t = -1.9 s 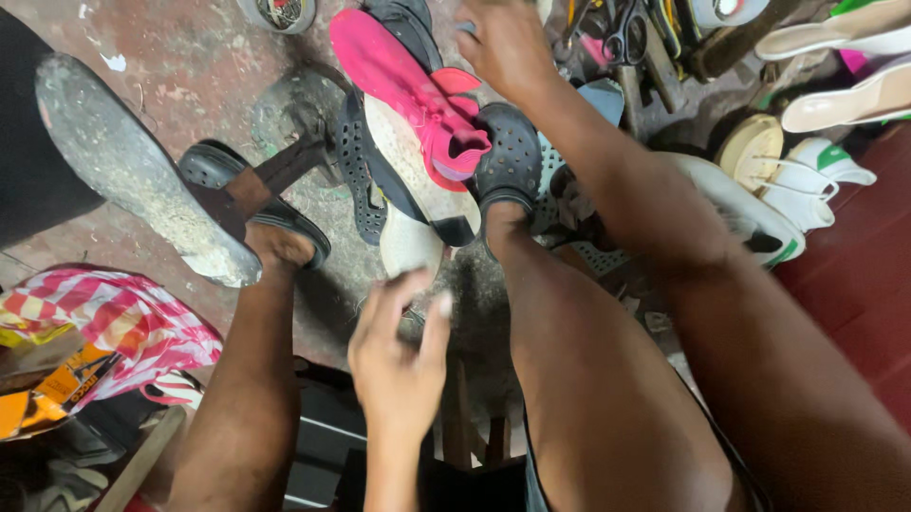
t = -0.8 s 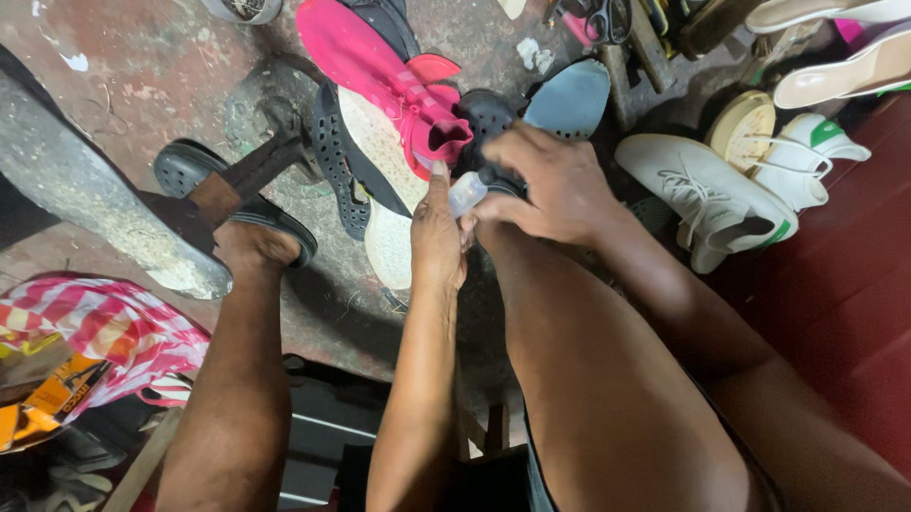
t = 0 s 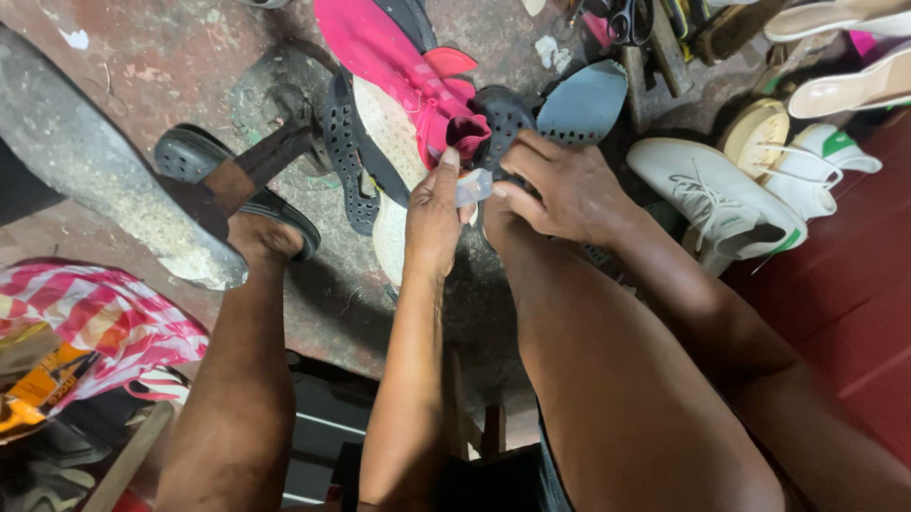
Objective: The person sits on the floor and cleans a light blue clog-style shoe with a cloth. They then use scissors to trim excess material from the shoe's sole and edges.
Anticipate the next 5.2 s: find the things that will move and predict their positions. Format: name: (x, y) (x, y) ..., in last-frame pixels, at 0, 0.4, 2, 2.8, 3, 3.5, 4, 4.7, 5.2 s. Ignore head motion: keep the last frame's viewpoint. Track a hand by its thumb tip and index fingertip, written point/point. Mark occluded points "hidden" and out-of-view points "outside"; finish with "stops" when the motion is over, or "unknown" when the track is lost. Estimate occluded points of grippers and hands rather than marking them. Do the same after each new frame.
small white cloth: hidden hidden hidden (594, 177) (594, 177) (599, 176) (578, 174) (546, 153) (509, 165)
left hand: (449, 154)/(479, 180) (462, 144)/(484, 167) (458, 145)/(479, 169) (464, 164)/(483, 175) (527, 201)/(541, 218) (591, 250)/(601, 275) (554, 208)/(556, 189) (524, 168)/(517, 148) (505, 173)/(499, 152)

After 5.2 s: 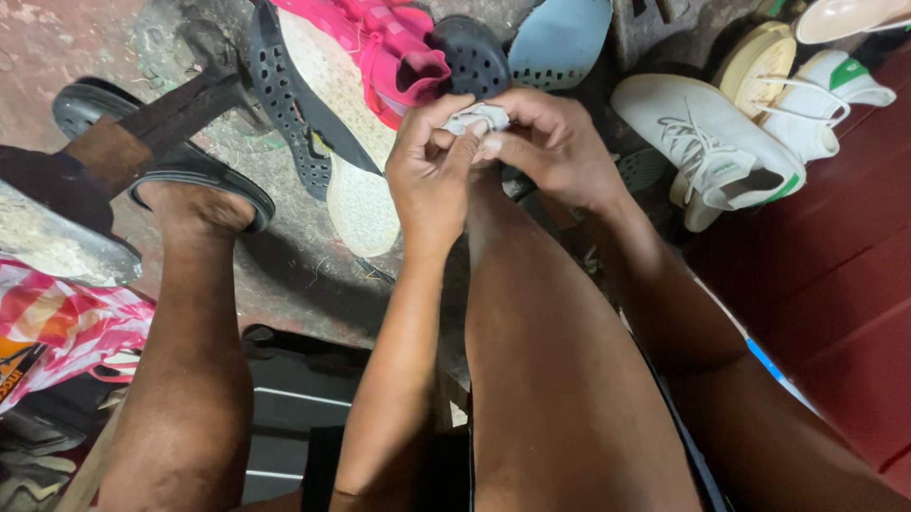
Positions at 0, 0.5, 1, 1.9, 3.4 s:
small white cloth: (477, 119) (501, 142) (463, 122) (483, 115) hidden
left hand: (475, 129)/(466, 103) (471, 132)/(491, 129) (464, 126)/(451, 112) (484, 131)/(478, 115) (506, 81)/outside
right hand: (492, 145)/(481, 128) (504, 138)/(504, 120) (485, 132)/(483, 108) (493, 105)/(483, 94) outside

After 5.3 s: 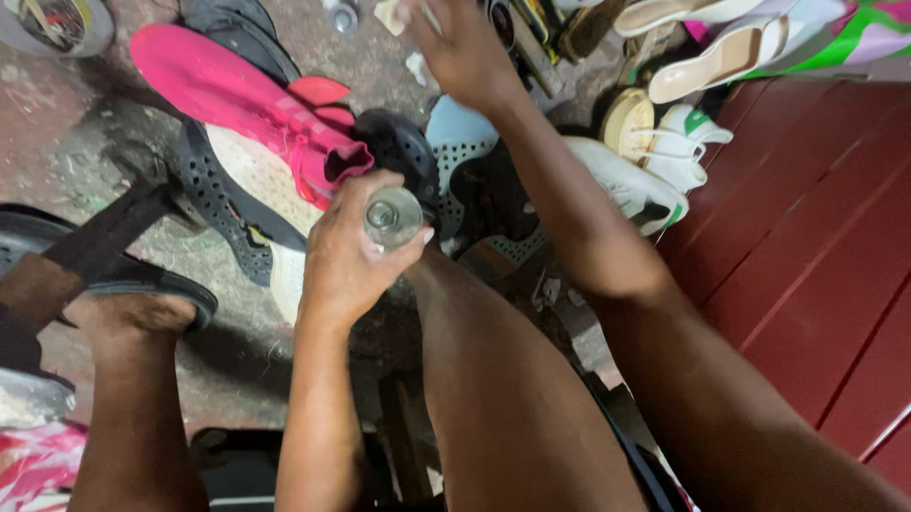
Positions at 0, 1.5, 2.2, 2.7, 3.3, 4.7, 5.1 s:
small white cloth: hidden (412, 156) (426, 157) (409, 167) (431, 158) (419, 161) (419, 152)
clear glass bottle: (391, 218) (416, 219) (430, 221) (412, 216) (408, 217) (414, 219) (417, 219)
left hand: (426, 236)/(394, 180) (451, 241)/(416, 186) (461, 244)/(431, 182) (447, 237)/(405, 170) (440, 236)/(399, 164) (449, 241)/(411, 163) (449, 241)/(414, 161)

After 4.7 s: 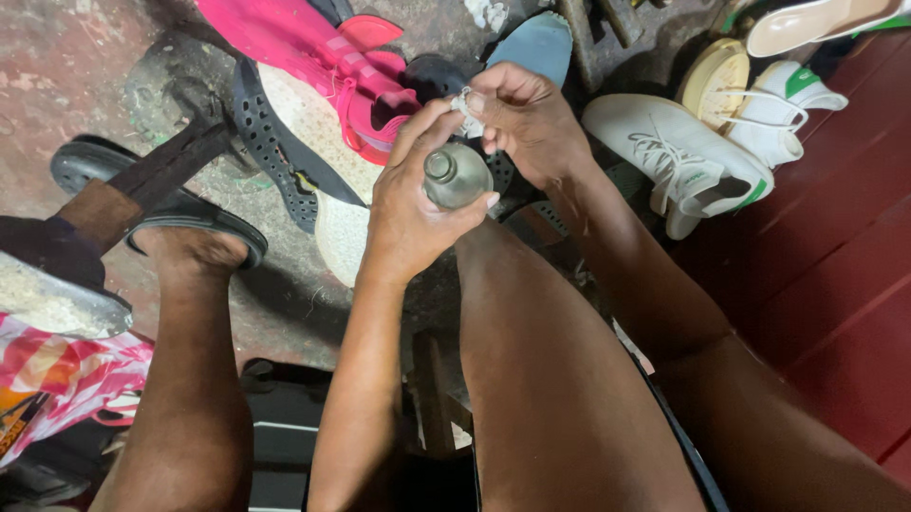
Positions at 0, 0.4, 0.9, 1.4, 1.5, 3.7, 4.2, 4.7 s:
small white cloth: (467, 112) (468, 101) (473, 95) (460, 94) (459, 83) hidden hidden hidden
clear glass bottle: (455, 175) (460, 175) (463, 173) (465, 154) (463, 153) hidden hidden hidden
left hand: (491, 202)/(457, 112) (492, 202)/(460, 110) (494, 200)/(466, 110) (496, 182)/(450, 107) (497, 182)/(447, 101) (460, 111)/(412, 64) (492, 192)/(481, 162) (494, 202)/(493, 187)
right hand: (478, 99)/(472, 97) (480, 95)/(470, 94) (491, 90)/(486, 84) (472, 107)/(468, 68) (477, 103)/(472, 35) unknown

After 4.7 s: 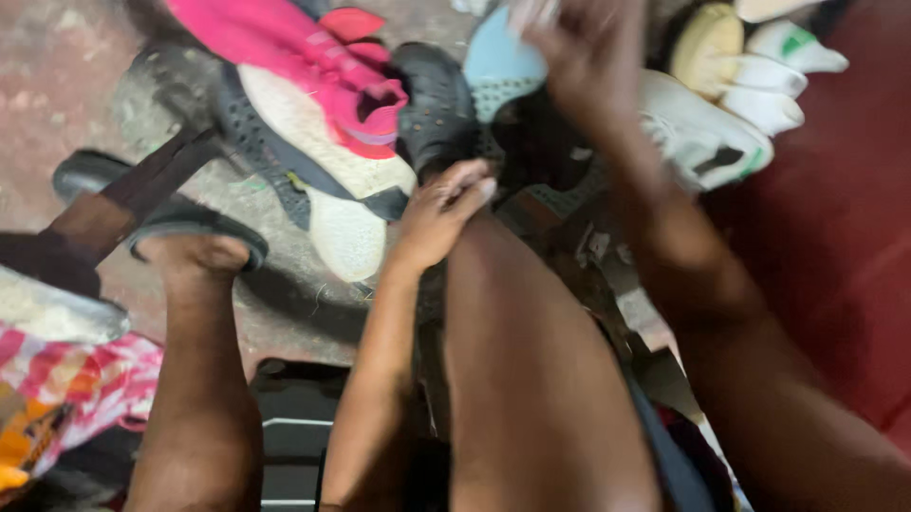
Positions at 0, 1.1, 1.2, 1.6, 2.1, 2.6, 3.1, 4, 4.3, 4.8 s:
light blue perforated shoe sole: (567, 199) (567, 199) (625, 182) (742, 265) outside outside outside (347, 474) (315, 446) (262, 480)
left hand: (482, 186)/(482, 171) outside outside outside outside outside outside outside outside outside

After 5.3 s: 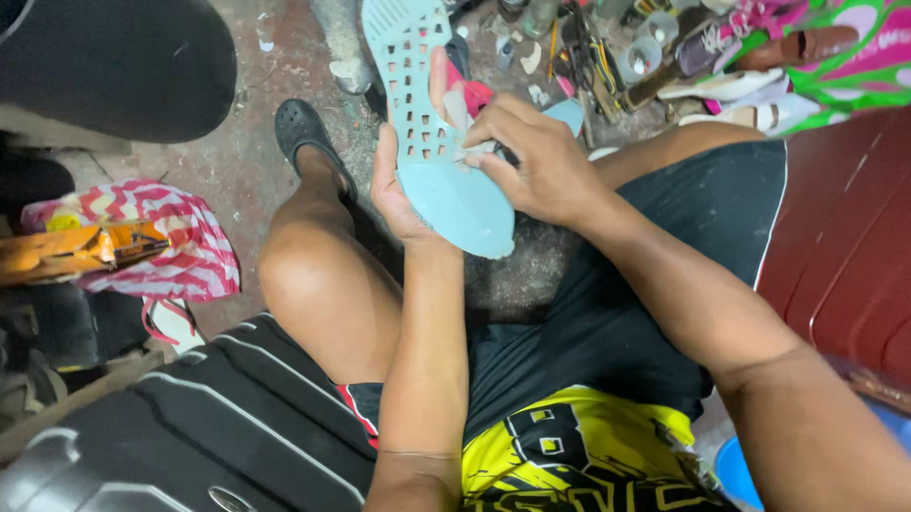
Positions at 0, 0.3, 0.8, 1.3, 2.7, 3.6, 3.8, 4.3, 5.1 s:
small white cloth: (475, 151) (491, 113) (453, 155) (412, 175) (455, 193) (456, 85) (426, 177) (441, 147) (416, 180)
light blue perforated shoe sole: (427, 131) (440, 119) (398, 147) (422, 132) (412, 152) (456, 150) (437, 130) (432, 146) (410, 136)
left hand: (386, 126)/(420, 63) (391, 129)/(421, 58) (316, 130)/(337, 49) (364, 131)/(389, 58) (344, 135)/(365, 70) (410, 131)/(457, 92) (388, 133)/(425, 76) (381, 127)/(428, 78) (348, 131)/(386, 71)
right hand: (480, 159)/(479, 141) (477, 120)/(486, 104) (453, 173)/(447, 158) (422, 165)/(417, 149) (455, 199)/(443, 178) (463, 102)/(454, 86) (435, 166)/(422, 152) (447, 160)/(429, 149) (422, 179)/(408, 170)

